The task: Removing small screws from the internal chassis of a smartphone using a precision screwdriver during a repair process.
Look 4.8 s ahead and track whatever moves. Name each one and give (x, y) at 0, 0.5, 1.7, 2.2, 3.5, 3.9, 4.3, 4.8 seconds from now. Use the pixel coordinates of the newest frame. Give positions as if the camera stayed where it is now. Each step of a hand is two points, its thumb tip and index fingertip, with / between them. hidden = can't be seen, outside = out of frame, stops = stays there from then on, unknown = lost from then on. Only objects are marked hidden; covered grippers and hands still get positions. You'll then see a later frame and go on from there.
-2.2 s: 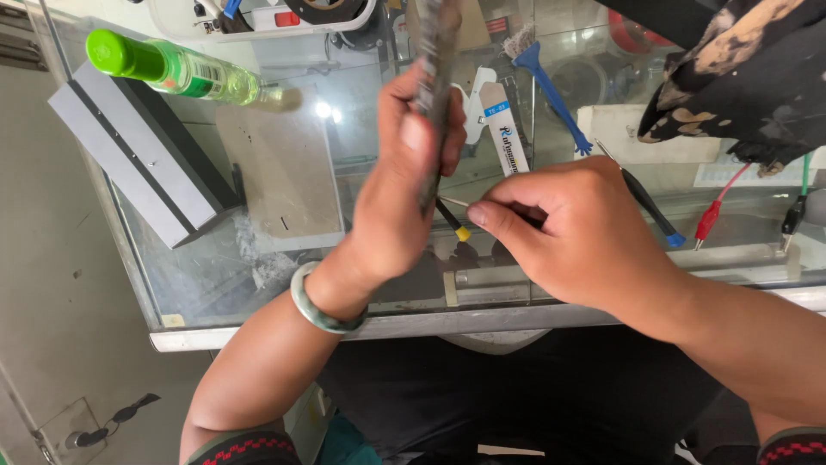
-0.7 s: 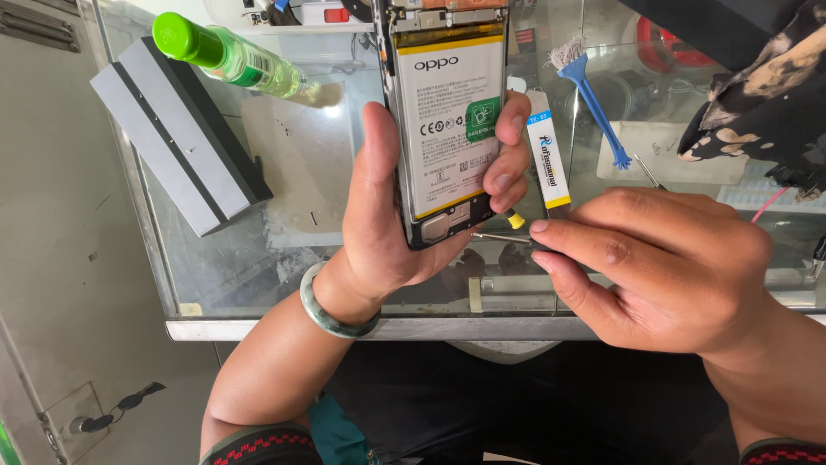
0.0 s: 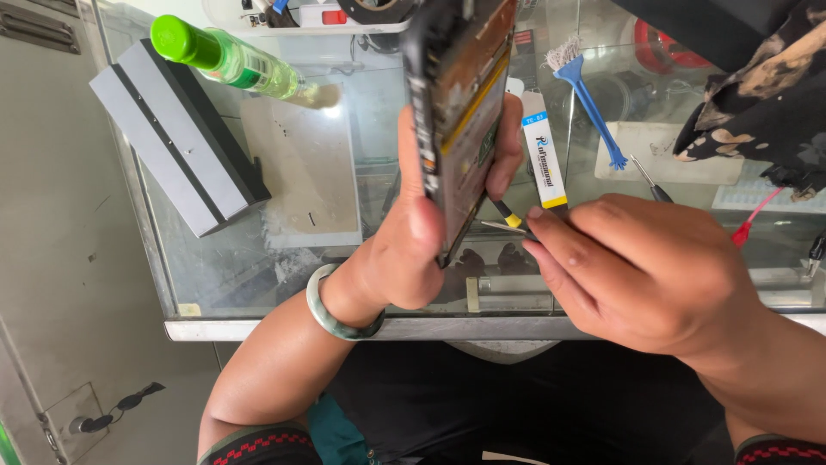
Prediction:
opened OPPO smartphone: (465, 116) (500, 111) (425, 94) (436, 100) (449, 112) (399, 114) (415, 121) (491, 114)
black precision screwdriver with pink cap: (542, 238) (534, 237) (524, 239) (526, 240) (534, 246) (541, 249) stops
left hand: (425, 203)/(486, 93) (463, 205)/(512, 133) (363, 113)/(488, 84) (371, 129)/(497, 111) (422, 187)/(507, 138) (360, 180)/(476, 116) (379, 192)/(491, 130) (461, 206)/(503, 141)
right hand: (533, 236)/(540, 220) (534, 231)/(549, 236) (524, 237)/(515, 218) (530, 241)/(517, 225) (526, 245)/(528, 228) (532, 257)/(538, 232) (526, 256)/(528, 234) (537, 234)/(572, 265)

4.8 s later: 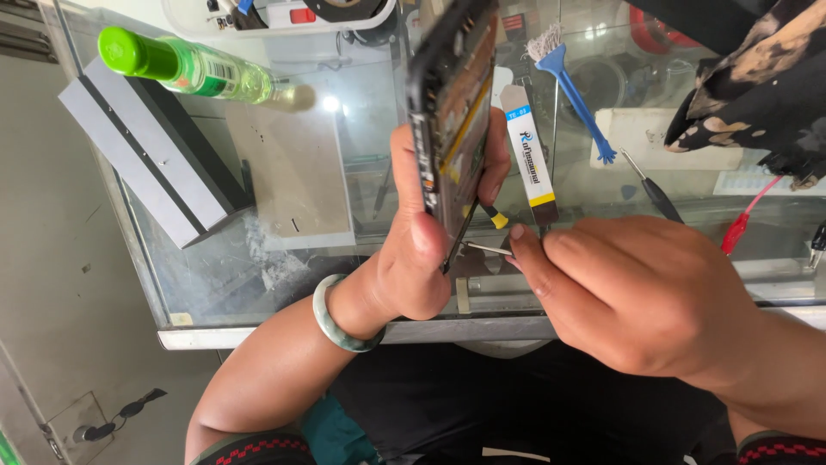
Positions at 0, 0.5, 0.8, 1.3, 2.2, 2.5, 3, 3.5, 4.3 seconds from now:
opened OPPO smartphone: (457, 127) (467, 123) (472, 121) (404, 93) (415, 92) (422, 92) (450, 102) (468, 107) (483, 85)
black precision screwdriver with pink cap: (527, 257) (526, 257) (525, 258) (595, 229) (521, 219) (519, 219) (529, 217) (525, 238) (541, 234)
left hand: (427, 227)/(474, 153) (432, 212)/(477, 167) (448, 208)/(490, 143) (339, 129)/(471, 73) (332, 119)/(495, 78) (340, 131)/(496, 72) (390, 159)/(490, 101) (419, 188)/(485, 135) (434, 205)/(490, 132)
right hand: (523, 240)/(560, 271) (528, 249)/(529, 255) (509, 259)/(533, 271) (541, 238)/(548, 231) (511, 216)/(508, 207) (517, 212)/(508, 210) (527, 209)/(521, 204) (521, 223)/(546, 256) (505, 232)/(522, 242)

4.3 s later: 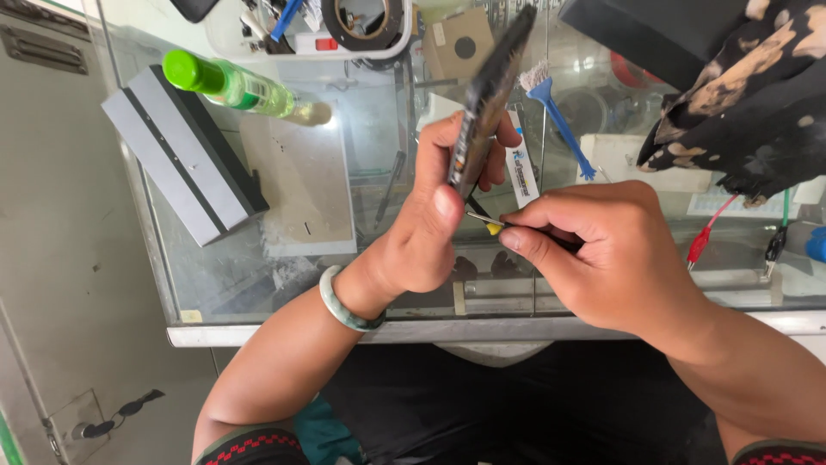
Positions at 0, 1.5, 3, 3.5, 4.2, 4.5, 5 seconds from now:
opened OPPO smartphone: (488, 103) (418, 100) (480, 94) (492, 100) (404, 86) (414, 107) (423, 112)
black precision screwdriver with pink cap: (532, 234) (524, 220) (520, 219) (525, 220) (620, 202) (574, 224) (524, 221)
left hand: (445, 198)/(491, 142) (346, 119)/(473, 98) (439, 192)/(486, 127) (455, 187)/(490, 121) (335, 103)/(453, 71) (338, 122)/(482, 108) (345, 133)/(488, 125)
right hand: (501, 231)/(515, 241) (514, 216)/(521, 207) (519, 205)/(525, 224) (509, 217)/(518, 225) (610, 200)/(590, 179) (560, 219)/(572, 201) (525, 208)/(520, 216)

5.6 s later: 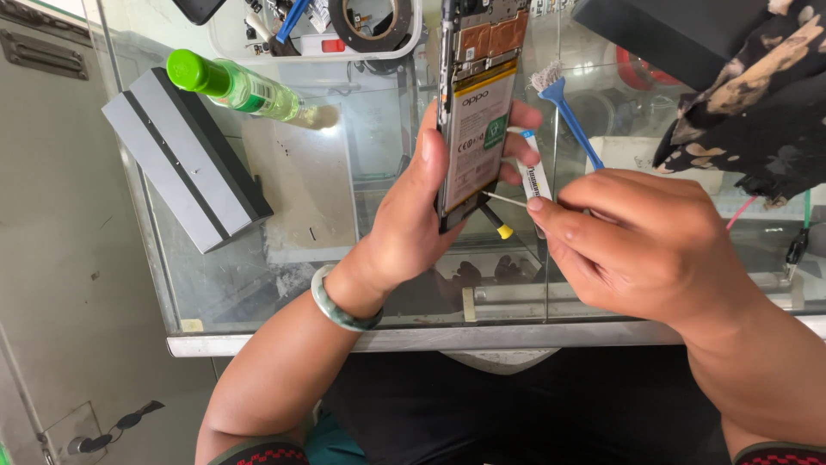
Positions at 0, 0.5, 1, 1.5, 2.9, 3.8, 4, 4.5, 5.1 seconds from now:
opened OPPO smartphone: (480, 103) (489, 100) (429, 86) (418, 69) (417, 67) (424, 72) stops
black precision screwdriver with pink cap: (545, 209) (540, 200) (507, 180) (518, 183) (508, 179) stops
left hand: (430, 136)/(512, 100) (439, 126)/(510, 79) (366, 98)/(466, 37) (360, 85)/(453, 25) (355, 88)/(448, 25) (364, 93)/(444, 37) stops
right hand: (542, 197)/(569, 230) (544, 186)/(544, 209) (538, 181)/(536, 209) (526, 177)/(523, 190) (515, 159)/(505, 179) (511, 161)/(502, 181) (512, 165)/(503, 181) stops

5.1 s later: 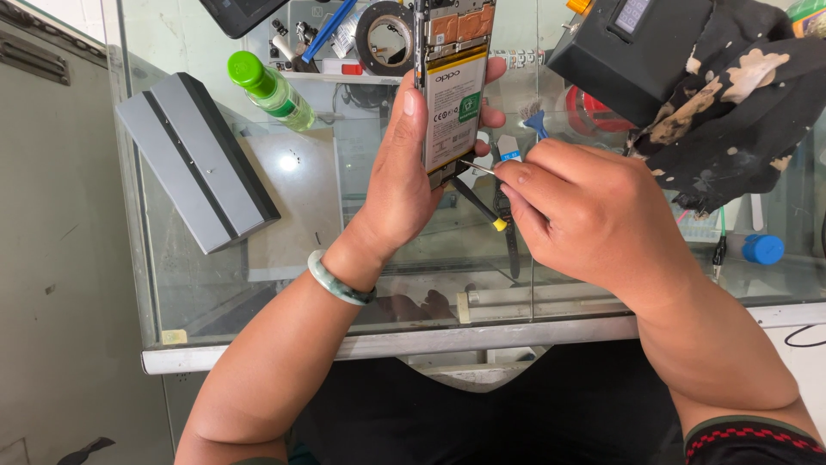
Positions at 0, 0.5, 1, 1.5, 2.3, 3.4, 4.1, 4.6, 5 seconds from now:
opened OPPO smartphone: (454, 85) (459, 85) (474, 89) (474, 91) (444, 86) (413, 73) (394, 63) (404, 60) (411, 63)
black precision screwdriver with pink cap: (511, 180) (504, 186) (505, 191) (518, 193) (546, 145) (533, 148) (506, 152) (502, 161) (499, 169)
left hand: (409, 95)/(468, 61) (419, 105)/(470, 75) (440, 118)/(484, 92) (430, 119)/(479, 84) (386, 75)/(477, 46) (342, 58)/(436, 18) (328, 49)/outside (346, 47)/(423, 4) (353, 46)/(429, 6)
right hand: (518, 172)/(512, 181) (511, 173)/(530, 217) (525, 189)/(531, 218) (512, 179)/(523, 202) (541, 143)/(541, 129) (528, 154)/(530, 134) (504, 159)/(500, 143) (433, 215)/(415, 203) (208, 180)/(212, 191)

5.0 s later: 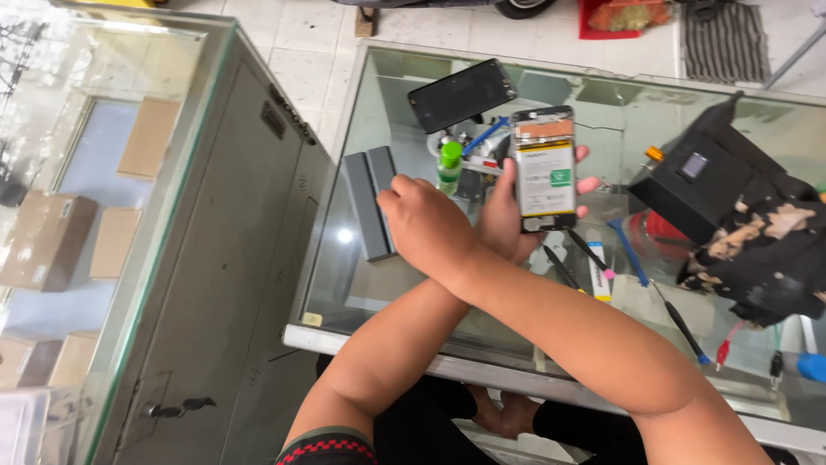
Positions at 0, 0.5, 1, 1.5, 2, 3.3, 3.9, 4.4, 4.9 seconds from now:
opened OPPO smartphone: (545, 169) (552, 170) (547, 169) (550, 172) (553, 175) (554, 174) (563, 179) (571, 187) (545, 172)
left hand: (510, 152)/(565, 140) (515, 153)/(575, 143) (514, 156)/(568, 142) (518, 156)/(573, 145) (520, 159)/(575, 150) (517, 163)/(578, 150) (524, 175)/(589, 157) (534, 186)/(581, 160) (508, 160)/(562, 142)
right hand: (399, 209)/(400, 217) (393, 206)/(399, 215) (589, 215)/(592, 218) (643, 195)/(631, 197) (620, 210)/(614, 205) (587, 222)/(587, 217) (582, 230)/(589, 221) (583, 236)/(593, 227) (583, 247)/(593, 227)

